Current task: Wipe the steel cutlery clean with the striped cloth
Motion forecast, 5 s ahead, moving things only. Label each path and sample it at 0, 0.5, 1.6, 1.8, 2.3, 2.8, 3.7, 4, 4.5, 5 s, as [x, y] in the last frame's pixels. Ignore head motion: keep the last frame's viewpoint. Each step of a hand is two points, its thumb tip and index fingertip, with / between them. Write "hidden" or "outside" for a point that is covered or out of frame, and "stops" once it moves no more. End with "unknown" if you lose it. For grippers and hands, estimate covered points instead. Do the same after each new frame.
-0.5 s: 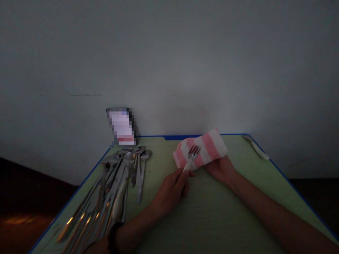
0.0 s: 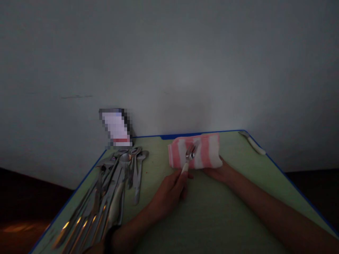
white-handled steel fork: [186, 167] [187, 171] [195, 173] [196, 171] [195, 175] stops
pink and white striped cloth: [195, 152] hidden [194, 155] [194, 154] [192, 156] [191, 158] stops
left hand: [188, 174]/[192, 180] [189, 176]/[192, 185] [193, 183]/[195, 198] [195, 188]/[194, 203] [196, 189]/[193, 204] [196, 190]/[194, 203] [197, 192]/[193, 204] stops

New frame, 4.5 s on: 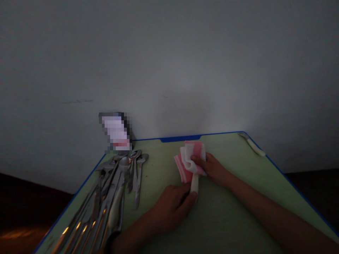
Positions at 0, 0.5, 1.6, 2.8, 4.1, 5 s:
white-handled steel fork: [195, 179] [195, 180] [196, 174] [192, 170] [190, 173] [188, 168]
pink and white striped cloth: [190, 160] [190, 161] [194, 156] [199, 149] [188, 158] [199, 154]
left hand: [197, 195]/[194, 207] [197, 195]/[193, 207] [196, 191]/[193, 204] [190, 180]/[189, 191] [194, 184]/[194, 179] [191, 180]/[191, 181]
right hand: [193, 158]/[189, 161] [193, 158]/[189, 161] [201, 150]/[196, 159] [209, 143]/[201, 144] [196, 159]/[192, 154] [205, 152]/[200, 148]

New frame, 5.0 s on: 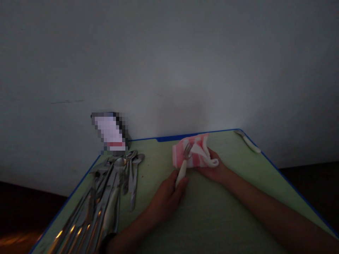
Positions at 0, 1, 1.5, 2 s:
white-handled steel fork: [183, 167] [188, 174] [191, 173] [191, 171]
pink and white striped cloth: [194, 152] [187, 157] [189, 155] [190, 154]
left hand: [187, 179]/[187, 180] [191, 187]/[191, 179] [191, 191]/[190, 202] [190, 185]/[188, 200]
right hand: [200, 150]/[196, 147] [193, 151]/[189, 160] [195, 150]/[190, 159] [194, 150]/[189, 153]

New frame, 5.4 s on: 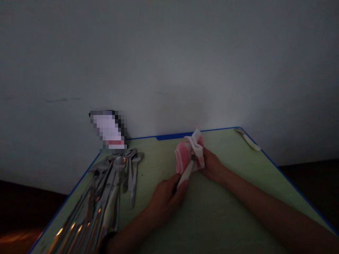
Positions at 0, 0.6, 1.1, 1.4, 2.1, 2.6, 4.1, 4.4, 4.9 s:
left hand: [187, 181]/[184, 195] [189, 181]/[186, 188] [190, 185]/[185, 190] [189, 185]/[186, 192] [191, 187]/[189, 192] [189, 185]/[186, 193] [187, 178]/[186, 185] stops
right hand: [196, 144]/[187, 147] [191, 155]/[187, 155] [196, 144]/[192, 149] [192, 152]/[190, 153] [195, 145]/[191, 153] [190, 155]/[189, 154] [191, 151]/[188, 160] [197, 143]/[194, 148] [189, 156]/[188, 151]

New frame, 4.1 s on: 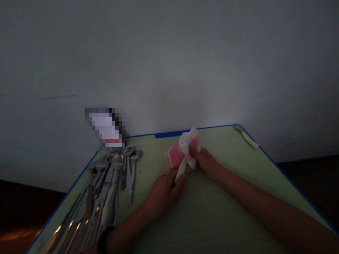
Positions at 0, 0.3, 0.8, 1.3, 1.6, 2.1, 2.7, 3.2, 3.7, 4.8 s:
white-handled steel fork: [182, 167] [186, 166] [185, 170] [188, 167] [185, 162] [183, 160] [185, 165] [186, 169] [185, 163] [179, 158]
pink and white striped cloth: [183, 150] [189, 150] [186, 150] [191, 149] [192, 147] [189, 149] [187, 150] [185, 153] [187, 148] [194, 146]
left hand: [186, 175]/[185, 182] [187, 180]/[186, 182] [188, 182]/[184, 182] [186, 180]/[184, 187] [182, 172]/[182, 186] [179, 170]/[183, 175] [187, 179]/[187, 173] [188, 184]/[188, 184] [185, 177]/[185, 182] [184, 176]/[184, 181]
right hand: [190, 148]/[187, 157] [195, 140]/[192, 145] [187, 153]/[187, 148] [198, 140]/[195, 144] [203, 139]/[197, 138] [199, 146]/[195, 146] [196, 143]/[192, 145] [187, 153]/[186, 157] [194, 144]/[190, 147] [205, 131]/[188, 135]

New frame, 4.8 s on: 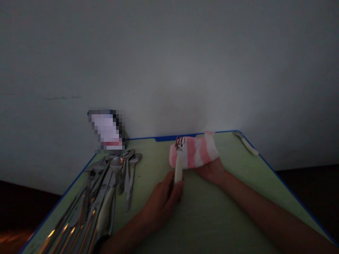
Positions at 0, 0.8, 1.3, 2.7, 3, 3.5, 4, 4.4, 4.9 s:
white-handled steel fork: [179, 163] [184, 172] [185, 174] [185, 177] [185, 175] [184, 168] [184, 168] [185, 177] [189, 170]
pink and white striped cloth: [194, 152] [184, 154] hidden [182, 159] [182, 159] [189, 157] [186, 158] [183, 160] [187, 153]
left hand: [183, 182]/[184, 187] [186, 185]/[186, 190] [188, 188]/[185, 192] [187, 188]/[186, 190] [188, 189]/[186, 191] [184, 184]/[185, 190] [185, 184]/[185, 191] [187, 188]/[186, 190] [187, 188]/[186, 199]
right hand: [206, 137]/[189, 140] [189, 159]/[190, 148] unknown

